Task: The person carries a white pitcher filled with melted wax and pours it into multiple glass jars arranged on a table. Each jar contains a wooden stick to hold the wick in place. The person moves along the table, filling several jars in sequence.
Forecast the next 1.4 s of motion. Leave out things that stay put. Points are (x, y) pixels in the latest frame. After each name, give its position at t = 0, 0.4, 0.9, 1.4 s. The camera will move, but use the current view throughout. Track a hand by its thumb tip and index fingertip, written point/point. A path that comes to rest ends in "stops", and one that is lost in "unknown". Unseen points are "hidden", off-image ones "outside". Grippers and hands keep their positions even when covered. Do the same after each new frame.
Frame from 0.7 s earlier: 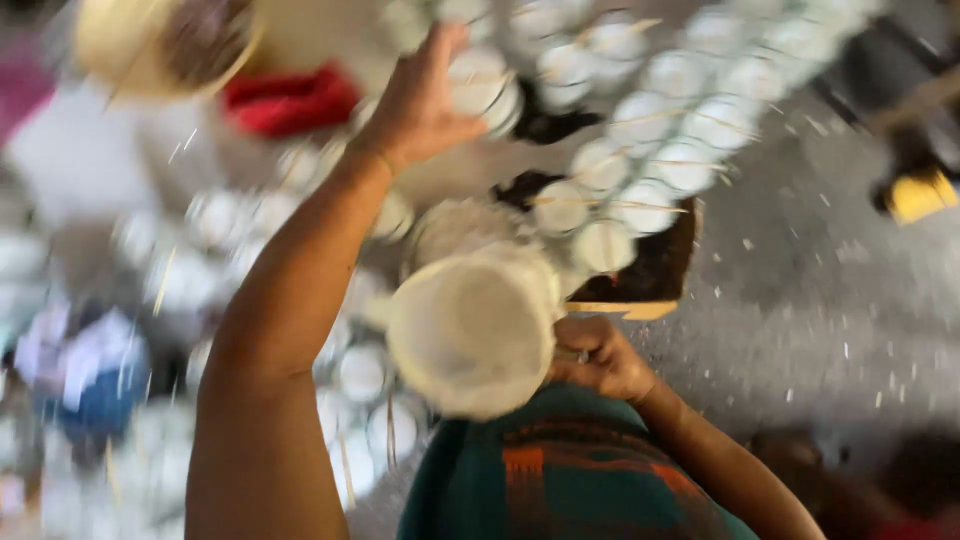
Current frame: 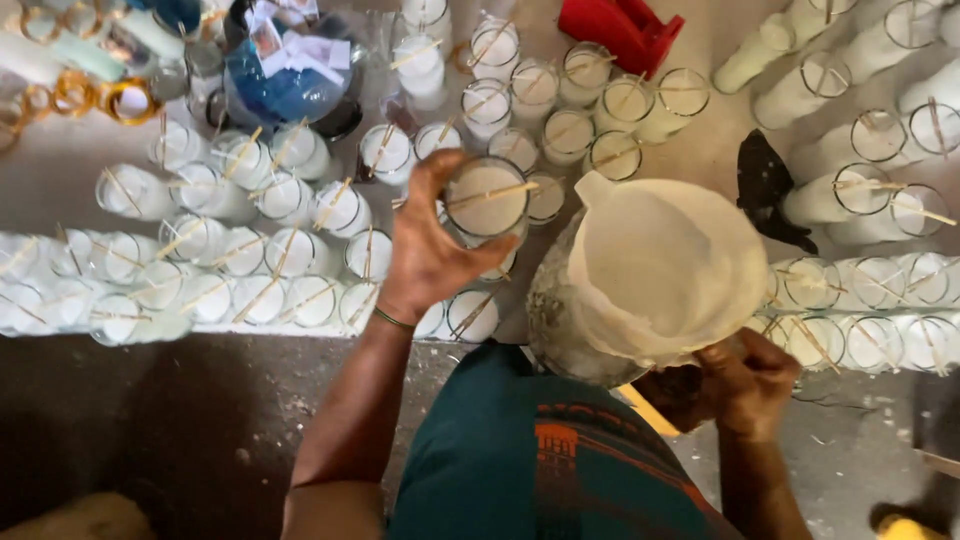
white plastic wax pitcher: (665, 273) (681, 283) (690, 289) (694, 289)
glass candle jar with wooden stick: (486, 199) (498, 229) (525, 247) (532, 247)
left hand: (511, 232)/(459, 152) (519, 265)/(474, 186) (543, 283)/(508, 201) (550, 285)/(520, 203)
right hand: (705, 338)/(717, 360) (766, 361)/(804, 385) (800, 362)/(833, 371) (800, 366)/(853, 384)

